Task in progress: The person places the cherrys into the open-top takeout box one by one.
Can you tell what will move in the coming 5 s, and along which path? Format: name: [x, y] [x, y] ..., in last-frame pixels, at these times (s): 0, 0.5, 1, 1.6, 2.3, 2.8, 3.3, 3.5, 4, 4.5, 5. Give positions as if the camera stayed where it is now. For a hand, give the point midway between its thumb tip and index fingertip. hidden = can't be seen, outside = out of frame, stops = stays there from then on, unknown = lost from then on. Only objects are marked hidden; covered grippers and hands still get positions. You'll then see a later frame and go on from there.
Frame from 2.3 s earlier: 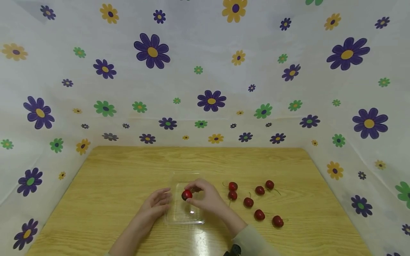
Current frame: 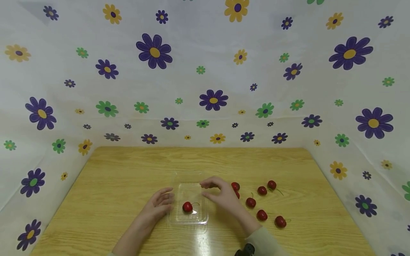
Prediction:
right hand: [202, 186] [213, 182] [228, 180] [244, 179] [260, 181] [270, 188] [276, 196] [278, 199] [279, 208] [279, 216] [278, 217]

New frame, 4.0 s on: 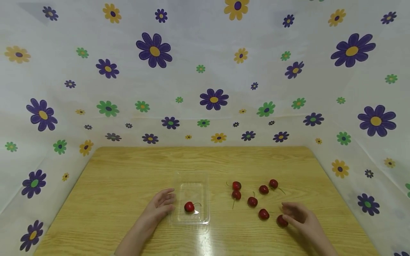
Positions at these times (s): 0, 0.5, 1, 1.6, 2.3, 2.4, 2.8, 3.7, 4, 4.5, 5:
red cherry: [282, 220] [282, 220] [282, 220] [282, 216] [276, 207] [274, 205] [267, 198] [241, 186] [234, 186] [222, 186] [206, 188]
right hand: [281, 207] [281, 215] [280, 216] [281, 213] [274, 204] [272, 202] [265, 195] [242, 184] [235, 183] [223, 185] [208, 186]

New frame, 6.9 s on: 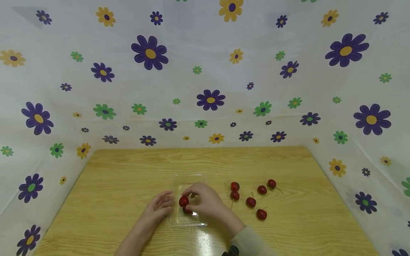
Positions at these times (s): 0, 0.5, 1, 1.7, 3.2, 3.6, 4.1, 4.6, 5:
right hand: [186, 199] [185, 201] [186, 199] [187, 194] [219, 178] [229, 176] [242, 176] [252, 175] [258, 173]

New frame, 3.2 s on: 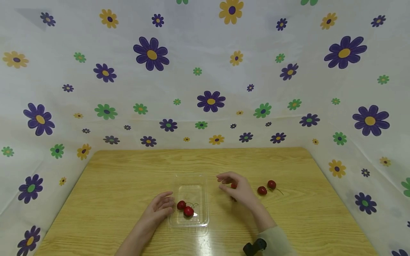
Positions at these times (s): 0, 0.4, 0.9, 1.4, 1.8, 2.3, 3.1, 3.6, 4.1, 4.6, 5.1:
right hand: [219, 180] [230, 178] [242, 178] [253, 176] [259, 175] [267, 173] [275, 177] [274, 180] [270, 182] stops

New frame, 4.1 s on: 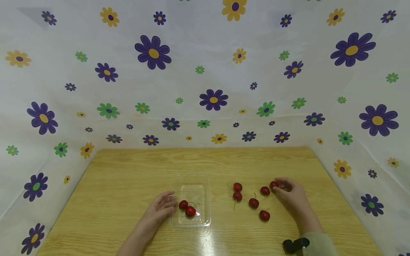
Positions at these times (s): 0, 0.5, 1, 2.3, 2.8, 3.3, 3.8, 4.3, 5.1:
red cherry: [274, 186] [273, 186] [275, 184] [264, 182] [252, 184] [240, 187] [230, 189] [219, 193] [201, 199]
right hand: [273, 182] [271, 183] [272, 182] [261, 178] [250, 181] [239, 185] [230, 188] [218, 190] [201, 197]

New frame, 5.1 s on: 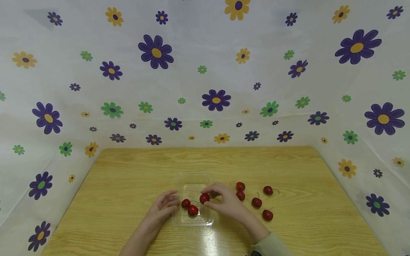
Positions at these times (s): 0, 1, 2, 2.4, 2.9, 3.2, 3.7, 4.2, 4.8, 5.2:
red cherry: [204, 198] [197, 205] [204, 212] stops
right hand: [204, 196] [197, 203] [198, 200] [202, 194] [212, 189] [218, 188] [232, 186] [246, 182] [257, 181] [264, 180]

